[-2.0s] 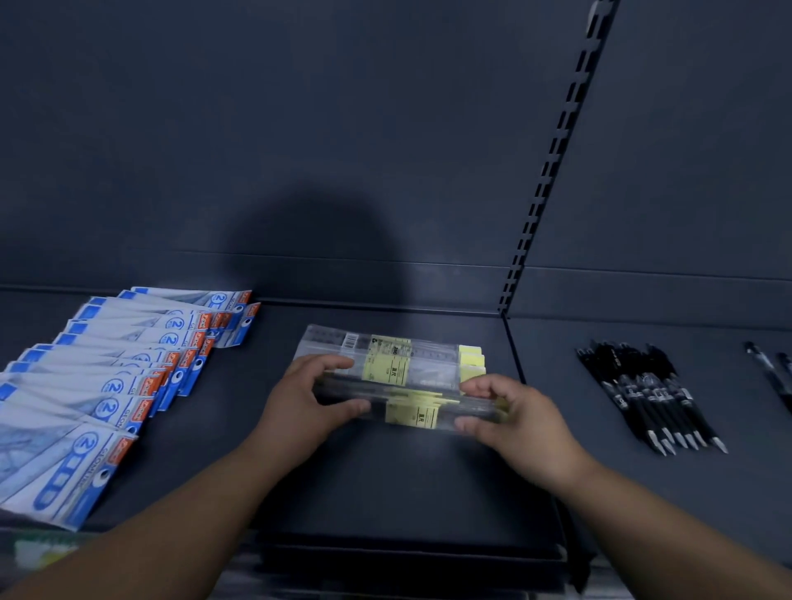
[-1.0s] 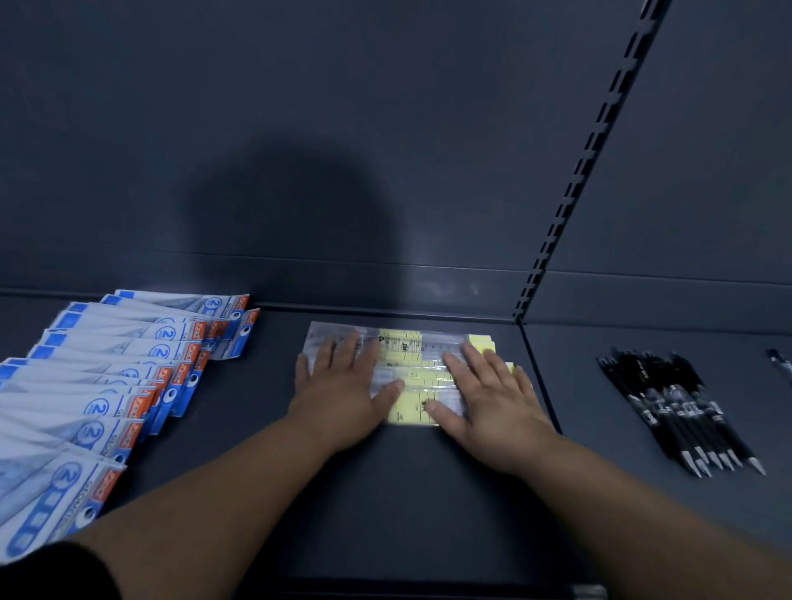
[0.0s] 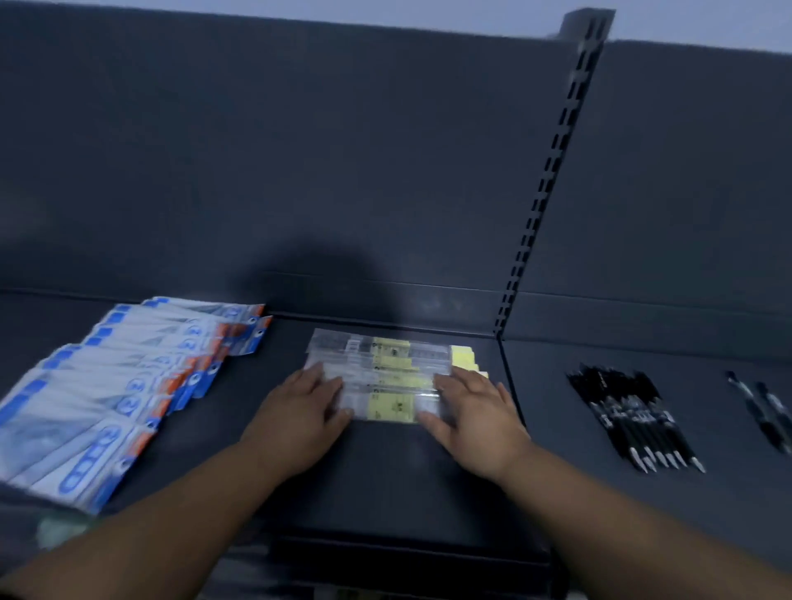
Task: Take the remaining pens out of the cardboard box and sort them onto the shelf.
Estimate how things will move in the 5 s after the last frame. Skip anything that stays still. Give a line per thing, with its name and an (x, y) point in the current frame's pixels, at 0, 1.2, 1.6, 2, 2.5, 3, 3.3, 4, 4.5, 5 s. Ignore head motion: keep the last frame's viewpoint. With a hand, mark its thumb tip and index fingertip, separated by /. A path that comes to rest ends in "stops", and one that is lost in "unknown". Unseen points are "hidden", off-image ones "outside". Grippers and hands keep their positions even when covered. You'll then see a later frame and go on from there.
right hand: (419, 410)/(434, 368) outside outside outside outside outside outside outside outside outside

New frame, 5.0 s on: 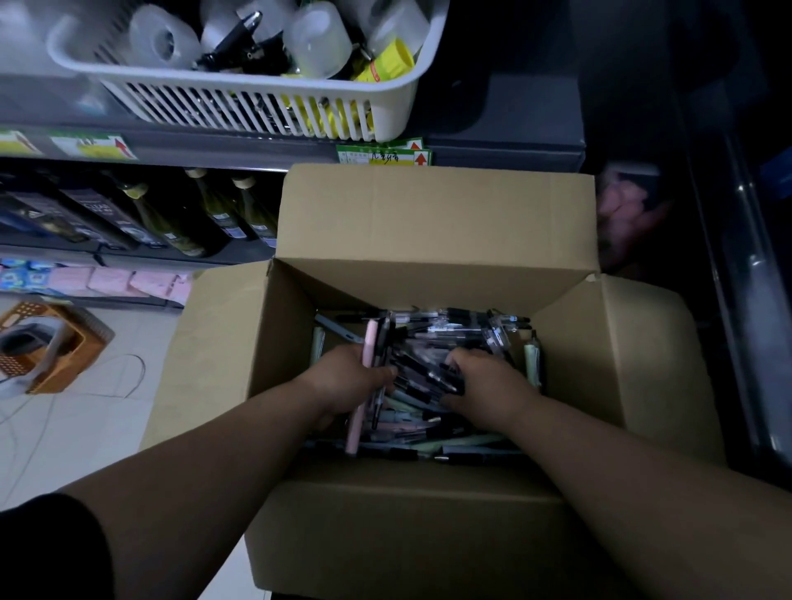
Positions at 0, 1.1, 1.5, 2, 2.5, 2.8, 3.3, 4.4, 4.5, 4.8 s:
bunch of pink, blue and black pens: (366, 381) (377, 369) (373, 371) (380, 371) (353, 381) (336, 373) (398, 492) hidden hidden hidden
bunch of black and clear pens: (445, 371) (475, 352) (477, 352) (479, 341) (483, 344) (471, 349) outside hidden hidden hidden
left hand: (397, 363)/(392, 377) (358, 365)/(367, 347) (354, 369)/(369, 355) (386, 401)/(382, 349) (380, 397)/(358, 387) (361, 392)/(352, 399) (438, 548)/(433, 518) unknown
right hand: (437, 395)/(444, 360) (458, 364)/(468, 366) (460, 364)/(469, 368) (462, 355)/(466, 353) (461, 358)/(467, 357) (439, 358)/(445, 360) outside unknown

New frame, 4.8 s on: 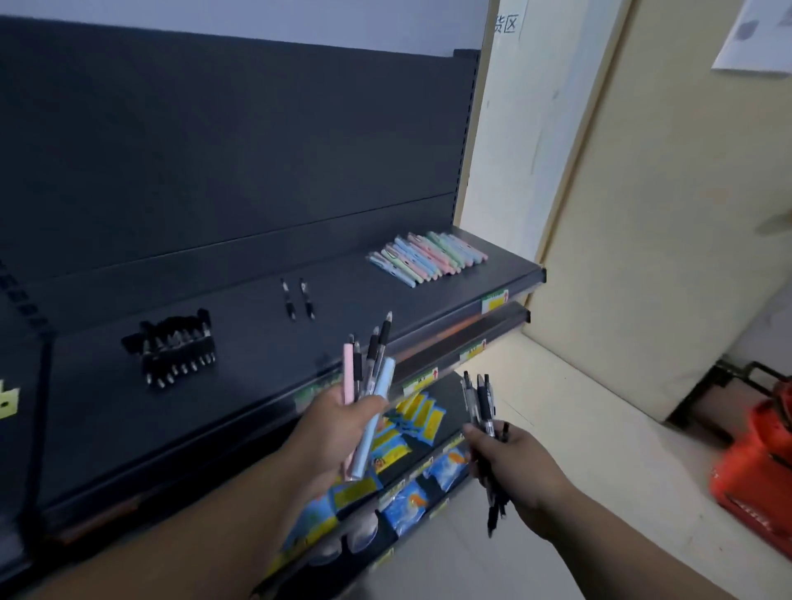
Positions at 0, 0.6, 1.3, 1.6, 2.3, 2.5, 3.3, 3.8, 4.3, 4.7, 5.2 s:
bunch of pink, blue and black pens: (363, 402) (420, 269) (400, 250) (401, 247) (414, 254) (395, 251) (406, 262) stops
bunch of black and clear pens: (488, 445) (462, 271) (436, 232) (437, 222) (445, 235) (448, 237) (446, 239) (387, 256) (268, 299) (248, 309) (256, 290)
left hand: (384, 396)/(380, 401) (437, 263)/(441, 265) (413, 238)/(416, 245) (415, 237)/(420, 243) (423, 231)/(429, 243) (401, 234)/(406, 238) (396, 256)/(410, 242) (381, 252)/(385, 262) (181, 314)/(165, 316) (161, 339)/(149, 329) (251, 295)/(255, 302)
right hand: (463, 426)/(468, 447) (435, 250)/(438, 268) (421, 227)/(428, 235) (417, 215)/(422, 225) (431, 223)/(436, 223) (437, 223)/(437, 226) (431, 223)/(435, 226) (367, 238)/(372, 242) (245, 288)/(248, 298) (219, 299)/(223, 307) (226, 264)/(229, 288)

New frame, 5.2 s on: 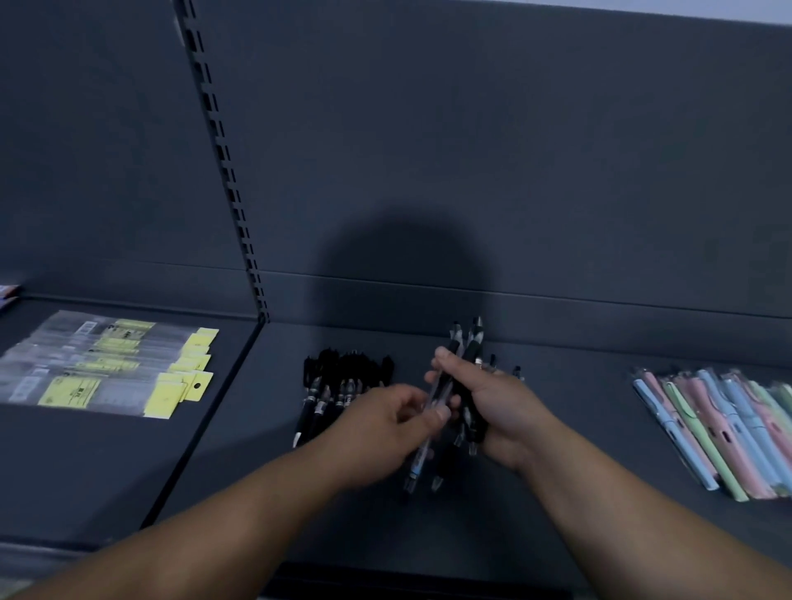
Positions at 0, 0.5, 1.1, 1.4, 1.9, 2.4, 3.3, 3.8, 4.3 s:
bunch of black and clear pens: (453, 402) (529, 392) (534, 409) (556, 403) (561, 391) (583, 428) (573, 444) (576, 429) (569, 425)
left hand: (444, 407)/(444, 413) (473, 410)/(487, 409) (509, 394)/(524, 403) (512, 399)/(524, 401) (507, 359)/(508, 354) (464, 384)/(461, 387) (510, 415)/(494, 410) (531, 357)/(516, 372) (534, 355)/(537, 370)
right hand: (432, 354)/(422, 376) (511, 355)/(513, 359) (499, 371)/(506, 395) (532, 355)/(529, 374) (538, 348)/(545, 363) (550, 379)/(553, 396) (540, 411)/(538, 414) (542, 389)/(541, 388) (550, 376)/(537, 398)

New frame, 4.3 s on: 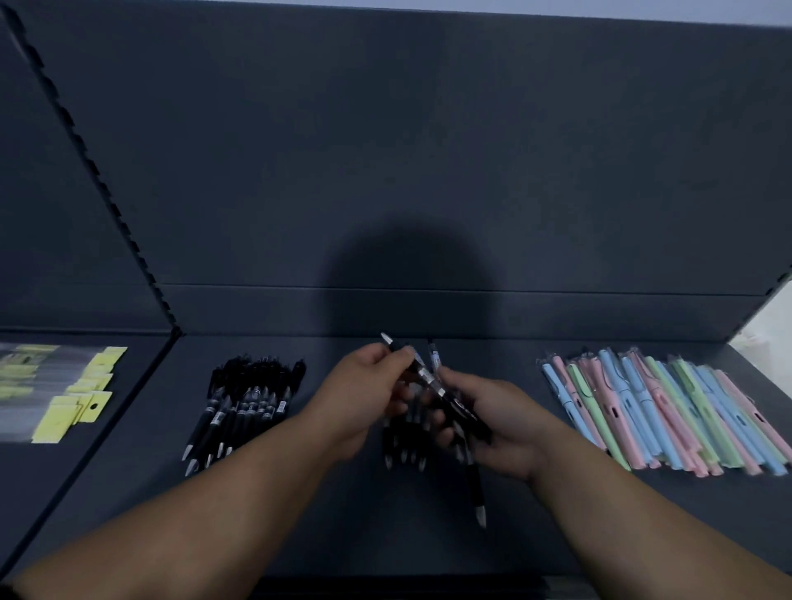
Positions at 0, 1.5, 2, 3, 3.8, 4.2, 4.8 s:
bunch of black and clear pens: (453, 414) (417, 377) (453, 410) (432, 410) (432, 410) (432, 410) hidden
left hand: (413, 348)/(418, 363) (411, 403)/(405, 402) (374, 397)/(356, 421) (377, 390)/(370, 396) (224, 441)/(221, 384) (134, 466)/(122, 410) unknown
right hand: (431, 368)/(417, 390) (409, 365)/(398, 376) (445, 402)/(453, 416) (439, 392)/(442, 375) (275, 414)/(295, 390) (233, 413)/(252, 377) outside

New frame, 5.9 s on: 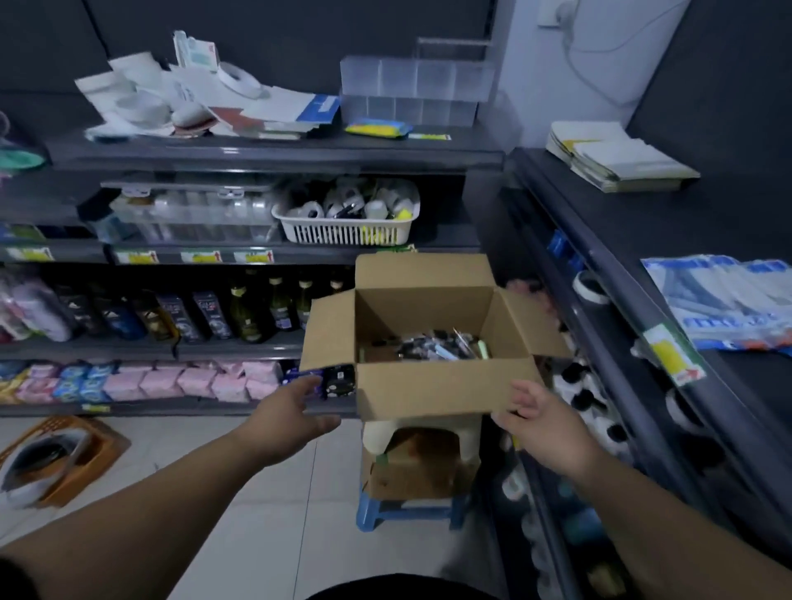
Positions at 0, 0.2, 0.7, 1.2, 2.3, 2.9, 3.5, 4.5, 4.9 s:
bunch of light blue and black pens: hidden hidden hidden hidden (425, 367) (418, 347) (459, 295) hidden hidden
bunch of mint green and black pens: (483, 350) (483, 350) (481, 349) (480, 348) (461, 348) (464, 347) (511, 308) hidden hidden
left hand: (341, 416)/(321, 371) (377, 346)/(352, 316) (419, 349)/(407, 329) (443, 383)/(455, 360) (418, 373)/(417, 366) (414, 353)/(412, 347) (468, 306)/(452, 306) unknown
right hand: (491, 410)/(506, 378) (492, 349)/(499, 325) (459, 342)/(466, 328) (466, 349)/(475, 329) (455, 348)/(459, 345) (460, 349)/(463, 348) (499, 289)/(494, 295) unknown

